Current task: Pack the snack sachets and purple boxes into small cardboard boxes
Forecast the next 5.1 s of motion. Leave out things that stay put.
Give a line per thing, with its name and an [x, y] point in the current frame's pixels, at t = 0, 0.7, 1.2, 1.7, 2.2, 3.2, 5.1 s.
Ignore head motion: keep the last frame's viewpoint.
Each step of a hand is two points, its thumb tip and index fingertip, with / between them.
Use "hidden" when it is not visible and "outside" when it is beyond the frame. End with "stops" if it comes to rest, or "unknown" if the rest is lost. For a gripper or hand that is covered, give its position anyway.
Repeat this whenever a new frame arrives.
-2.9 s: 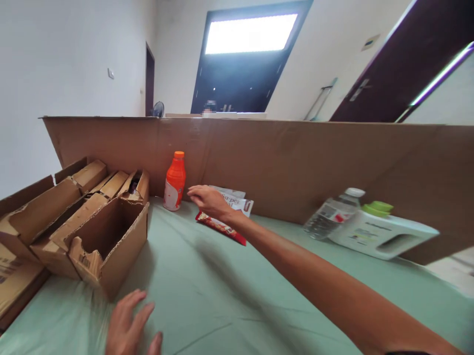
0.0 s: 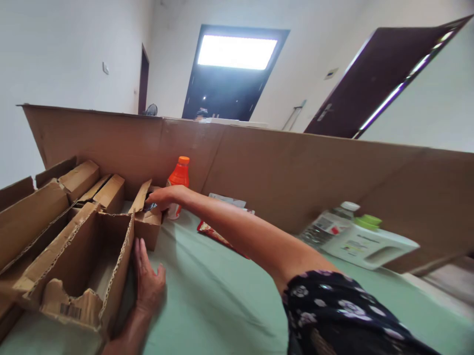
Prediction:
small open cardboard box: [147, 217] [147, 216] [135, 206] [136, 205] [148, 214] hidden outside
bunch of red and white snack sachets: hidden hidden hidden hidden hidden [197, 219] [247, 235]
right hand: [158, 208]/[145, 212] [153, 207]/[147, 211] [147, 200]/[135, 201] [141, 208]/[138, 205] [149, 210]/[143, 214] [267, 218]/[243, 219] outside

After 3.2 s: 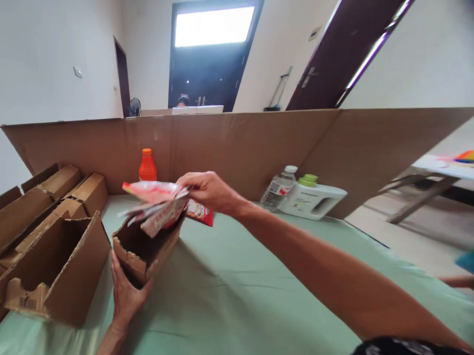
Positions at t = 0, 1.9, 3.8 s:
open cardboard box with torn barcode flap: [58, 268] [243, 277] [316, 238]
small open cardboard box: hidden [377, 224] [425, 267]
bunch of red and white snack sachets: [156, 202] [207, 213] [207, 213]
narrow cardboard box with rough edges: [44, 227] hidden [94, 341]
right hand: [186, 192]/[172, 195] [368, 224]/[356, 222] [248, 320]/[223, 316]

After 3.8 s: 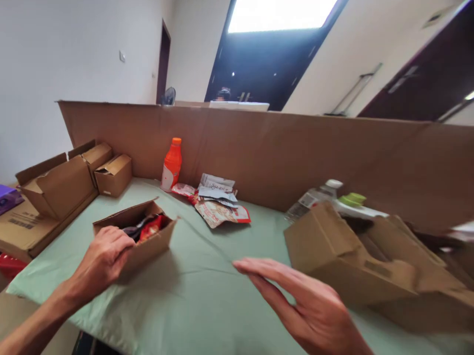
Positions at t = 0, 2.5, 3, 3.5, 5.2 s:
narrow cardboard box with rough edges: [137, 240] [429, 298] stops
small bunch of red snack sachets: [146, 228] [195, 184] stops
small cardboard box with notched flaps: [113, 175] [113, 175] [117, 174] [144, 232] [178, 284]
purple and white box: hidden hidden hidden [151, 213] [194, 259]
purple and white box: hidden hidden hidden [137, 225] [177, 255]
left hand: [132, 248]/[136, 254] [163, 262]/[161, 235] [118, 167]/[112, 163] [124, 247]/[128, 254] [149, 283]/[138, 238]

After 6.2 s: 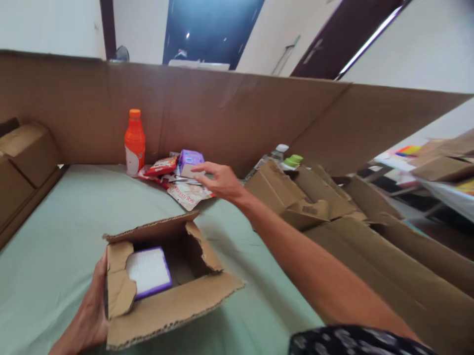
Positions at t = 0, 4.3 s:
left hand: [120, 309]/[104, 253] [47, 307]/[63, 301]

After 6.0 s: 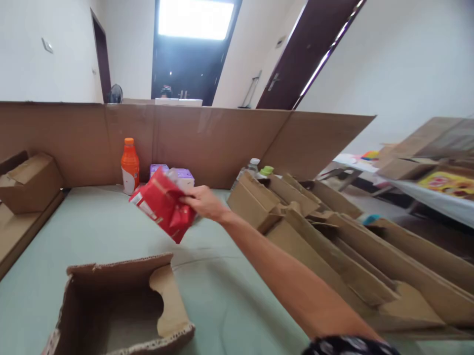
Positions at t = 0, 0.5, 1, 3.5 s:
cardboard box with raised flaps: [118, 311] [164, 311] [209, 311] hidden
bunch of red and silver snack sachets: [163, 204] [147, 213] stops
small brown cardboard box: [31, 182] hidden hidden [136, 354]
right hand: [182, 200]/[182, 206] [187, 256]/[170, 217] outside/[272, 288] [222, 311]/[210, 315]

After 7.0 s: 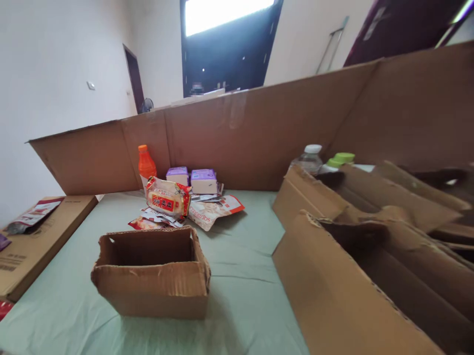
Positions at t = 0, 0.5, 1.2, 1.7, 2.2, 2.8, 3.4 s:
small brown cardboard box: [153, 274] [153, 274] [151, 275] [167, 270] [165, 278] [161, 282] [159, 301]
clear and red snack bag: [168, 197] [168, 197] [168, 197] [168, 197] [168, 197] [169, 194] [141, 264]

